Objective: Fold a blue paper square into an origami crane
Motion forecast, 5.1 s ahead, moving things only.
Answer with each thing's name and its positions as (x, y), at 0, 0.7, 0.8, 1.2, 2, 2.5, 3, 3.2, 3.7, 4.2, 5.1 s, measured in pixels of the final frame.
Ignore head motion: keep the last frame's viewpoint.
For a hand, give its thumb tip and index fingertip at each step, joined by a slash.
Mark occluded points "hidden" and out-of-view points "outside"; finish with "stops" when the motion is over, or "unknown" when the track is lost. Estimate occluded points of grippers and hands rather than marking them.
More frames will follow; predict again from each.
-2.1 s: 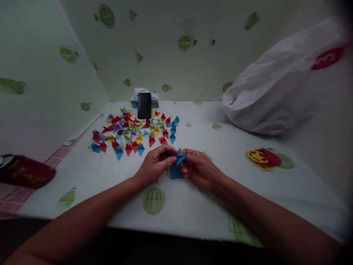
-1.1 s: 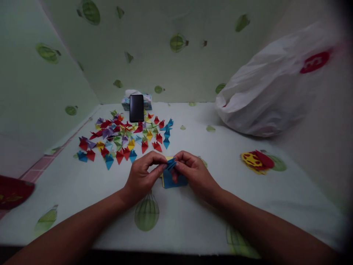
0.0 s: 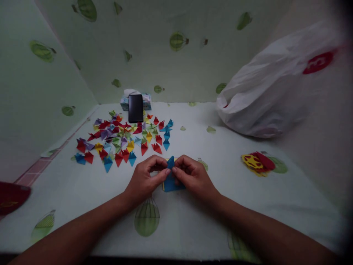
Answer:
left hand: (170, 169)/(168, 168) (169, 166)/(169, 167) (165, 162)/(165, 158) (169, 168)/(165, 163) (169, 171)/(164, 164) (168, 170)/(164, 162) (167, 167)/(166, 168) (167, 167)/(163, 163) (169, 168)/(164, 163) (171, 172)/(166, 163) (168, 164)/(165, 167)

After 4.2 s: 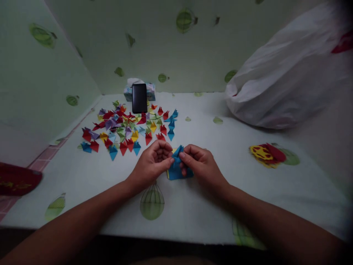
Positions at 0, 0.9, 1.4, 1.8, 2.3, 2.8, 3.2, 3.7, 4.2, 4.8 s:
folded blue origami paper: (178, 155) (173, 155) (175, 155) (175, 155) (176, 155) (176, 156) (176, 154) (174, 149) (175, 159) (175, 163)
left hand: (176, 160)/(171, 151) (173, 152)/(170, 156) (173, 153)/(172, 157) (174, 154)/(169, 158) (175, 155)/(169, 158) (176, 153)/(173, 155) (173, 152)/(169, 156) (173, 151)/(169, 151) (177, 157)/(171, 160) (179, 160)/(172, 160)
right hand: (178, 153)/(183, 161) (175, 154)/(179, 161) (176, 156)/(183, 162) (176, 156)/(183, 162) (174, 160)/(182, 167) (179, 151)/(185, 158) (179, 150)/(186, 159) (177, 153)/(185, 160) (177, 151)/(180, 159) (174, 154)/(177, 164)

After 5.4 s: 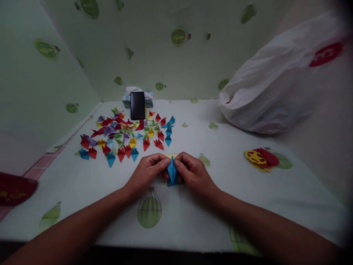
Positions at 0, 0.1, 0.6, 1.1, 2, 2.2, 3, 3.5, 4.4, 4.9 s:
folded blue origami paper: (172, 170) (172, 171) (172, 170) (172, 174) (173, 176) (173, 176) (171, 161) (169, 165) (170, 168) (171, 169)
left hand: (172, 160)/(172, 167) (172, 161)/(171, 167) (171, 160)/(170, 167) (173, 163)/(169, 167) (175, 169)/(170, 171) (176, 169)/(172, 170) (171, 157)/(168, 160) (168, 156)/(166, 160) (172, 162)/(167, 167) (171, 159)/(169, 166)

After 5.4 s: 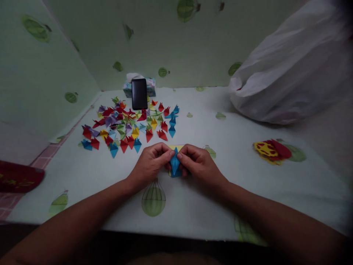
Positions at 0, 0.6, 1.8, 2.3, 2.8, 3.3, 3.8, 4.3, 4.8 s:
folded blue origami paper: (175, 161) (175, 156) (175, 155) (177, 158) (175, 159) (177, 161) (177, 153) (173, 154) (174, 155)
left hand: (177, 151)/(172, 158) (177, 151)/(170, 158) (177, 154)/(172, 159) (178, 156)/(173, 161) (178, 157)/(174, 160) (181, 160)/(175, 163) (178, 154)/(171, 160) (178, 156)/(173, 152) (177, 156)/(172, 150)
right hand: (176, 154)/(182, 163) (175, 154)/(180, 164) (178, 151)/(181, 162) (178, 154)/(184, 164) (177, 154)/(183, 160) (178, 152)/(184, 161) (181, 148)/(185, 156) (176, 153)/(181, 159) (176, 153)/(179, 157)

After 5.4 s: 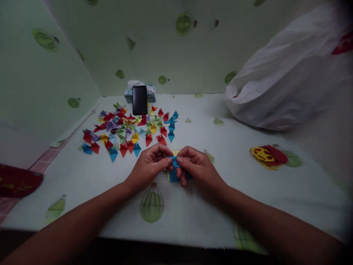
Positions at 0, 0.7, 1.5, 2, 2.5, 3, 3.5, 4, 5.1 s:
left hand: (175, 159)/(171, 157) (170, 159)/(168, 158) (172, 155)/(169, 158) (172, 156)/(169, 154) (169, 154)/(167, 149) (173, 155)/(171, 159) (173, 155)/(171, 158) (170, 155)/(170, 159) (170, 152)/(167, 159)
right hand: (175, 157)/(179, 162) (175, 159)/(175, 158) (176, 159)/(175, 158) (177, 159)/(175, 160) (177, 159)/(176, 160) (177, 159)/(176, 160) (177, 161)/(175, 161) (178, 162)/(173, 161) (173, 160)/(173, 158)

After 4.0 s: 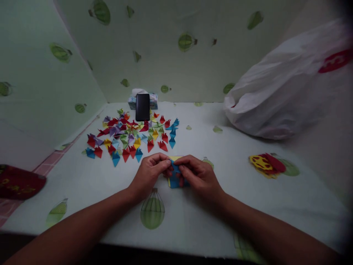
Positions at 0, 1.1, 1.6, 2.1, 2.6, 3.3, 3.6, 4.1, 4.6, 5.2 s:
left hand: (172, 161)/(172, 165) (172, 158)/(169, 164) (175, 159)/(172, 166) (175, 164)/(173, 168) (177, 162)/(174, 167) (177, 166)/(171, 167) (179, 167)/(173, 172) (180, 170)/(174, 172) (178, 161)/(171, 165) (179, 165)/(173, 169)
right hand: (179, 167)/(175, 167) (175, 166)/(174, 164) (173, 167)/(178, 173) (175, 165)/(177, 176) (178, 161)/(181, 171) (175, 164)/(180, 170) (176, 163)/(180, 168) (177, 162)/(181, 170) (181, 159)/(185, 165) (178, 161)/(181, 169)

